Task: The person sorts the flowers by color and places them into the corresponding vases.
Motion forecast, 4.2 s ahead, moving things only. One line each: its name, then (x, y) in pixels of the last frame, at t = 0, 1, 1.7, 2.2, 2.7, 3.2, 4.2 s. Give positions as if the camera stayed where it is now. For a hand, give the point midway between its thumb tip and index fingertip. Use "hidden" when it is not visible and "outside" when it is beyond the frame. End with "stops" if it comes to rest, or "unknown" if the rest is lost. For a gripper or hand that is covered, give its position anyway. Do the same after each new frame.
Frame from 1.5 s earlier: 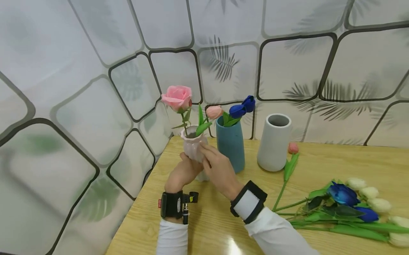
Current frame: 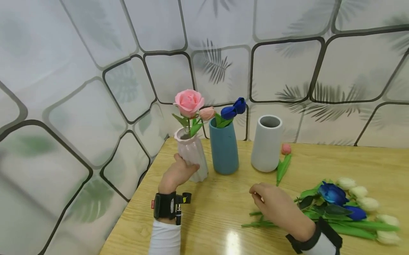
white tulip: (353, 231) (350, 230) (337, 221) (333, 213) (340, 223) (342, 218) (354, 173)
left hand: (188, 159) (195, 168) (194, 167) (201, 177) (238, 179) (254, 164) (259, 155)
right hand: (249, 197) (286, 219) (287, 188) (287, 181) (297, 188) (302, 188) (299, 180)

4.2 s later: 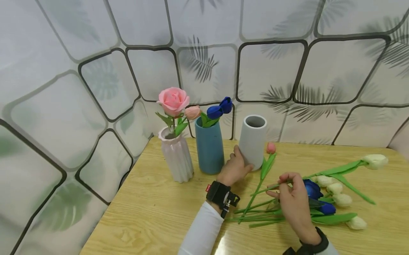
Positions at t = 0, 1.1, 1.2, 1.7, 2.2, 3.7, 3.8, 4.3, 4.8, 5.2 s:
white tulip: (332, 171) (349, 149) (348, 144) (311, 134) (283, 108) (276, 108) stops
right hand: (282, 179) (283, 125) (281, 122) (269, 119) (249, 113) (249, 147) (250, 149) (285, 164) (305, 179) (300, 199)

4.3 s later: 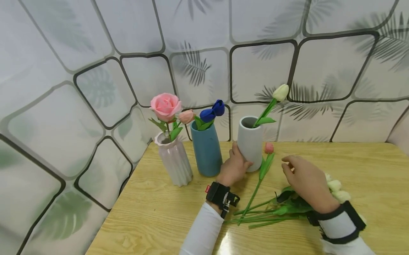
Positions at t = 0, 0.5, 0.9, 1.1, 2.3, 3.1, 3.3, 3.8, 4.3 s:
white tulip: (333, 217) (333, 217) (333, 217) (333, 217) (340, 217) (314, 182) (312, 190) (314, 188) (358, 179)
right hand: (281, 164) (301, 177) (297, 198) (292, 211) (287, 215) (287, 186) (288, 190) (290, 184) (316, 166)

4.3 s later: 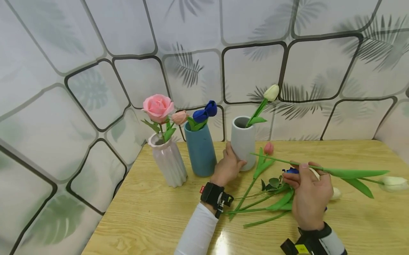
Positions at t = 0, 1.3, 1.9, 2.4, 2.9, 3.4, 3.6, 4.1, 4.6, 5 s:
white tulip: (342, 174) (310, 167) (286, 122) (244, 111) (248, 116) stops
left hand: (237, 150) (237, 151) (237, 151) (237, 152) (237, 151) (237, 151) (237, 151) (235, 153) (231, 161) (229, 162)
right hand: (306, 163) (268, 142) (255, 128) (248, 131) (251, 138) (249, 145) (247, 158) (254, 167) (255, 180) (258, 198)

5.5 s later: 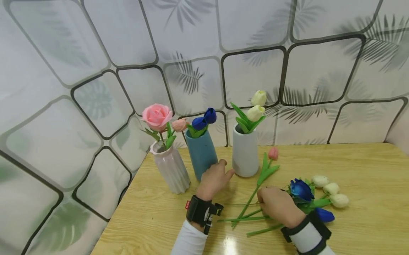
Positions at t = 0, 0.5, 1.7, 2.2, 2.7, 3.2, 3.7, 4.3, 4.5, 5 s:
blue rose: (295, 192) (297, 189) (289, 179) (286, 176) (278, 169) (287, 174) (287, 159) (299, 197) (290, 196) (260, 157)
left hand: (230, 168) (227, 167) (232, 171) (231, 173) (218, 173) (208, 175) (197, 155) (198, 148) stops
right hand: (261, 204) (258, 189) (253, 180) (249, 177) (255, 176) (253, 175) (251, 172) (243, 170) (233, 161) (216, 137)

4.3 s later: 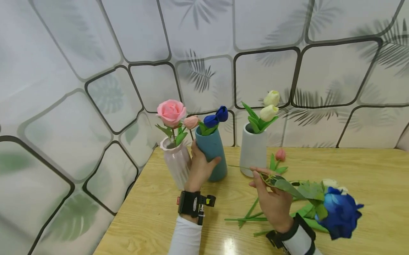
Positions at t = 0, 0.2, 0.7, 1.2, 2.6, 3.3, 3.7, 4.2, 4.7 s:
blue rose: (313, 198) (305, 197) (274, 157) (261, 136) (225, 114) stops
pink tulip: (274, 168) (274, 168) (274, 168) (274, 168) (274, 168) (274, 168) (274, 168) (274, 168) (269, 179)
right hand: (254, 170) (245, 160) (228, 136) (222, 129) (222, 137) (239, 176) (252, 181) (259, 193) (254, 199)

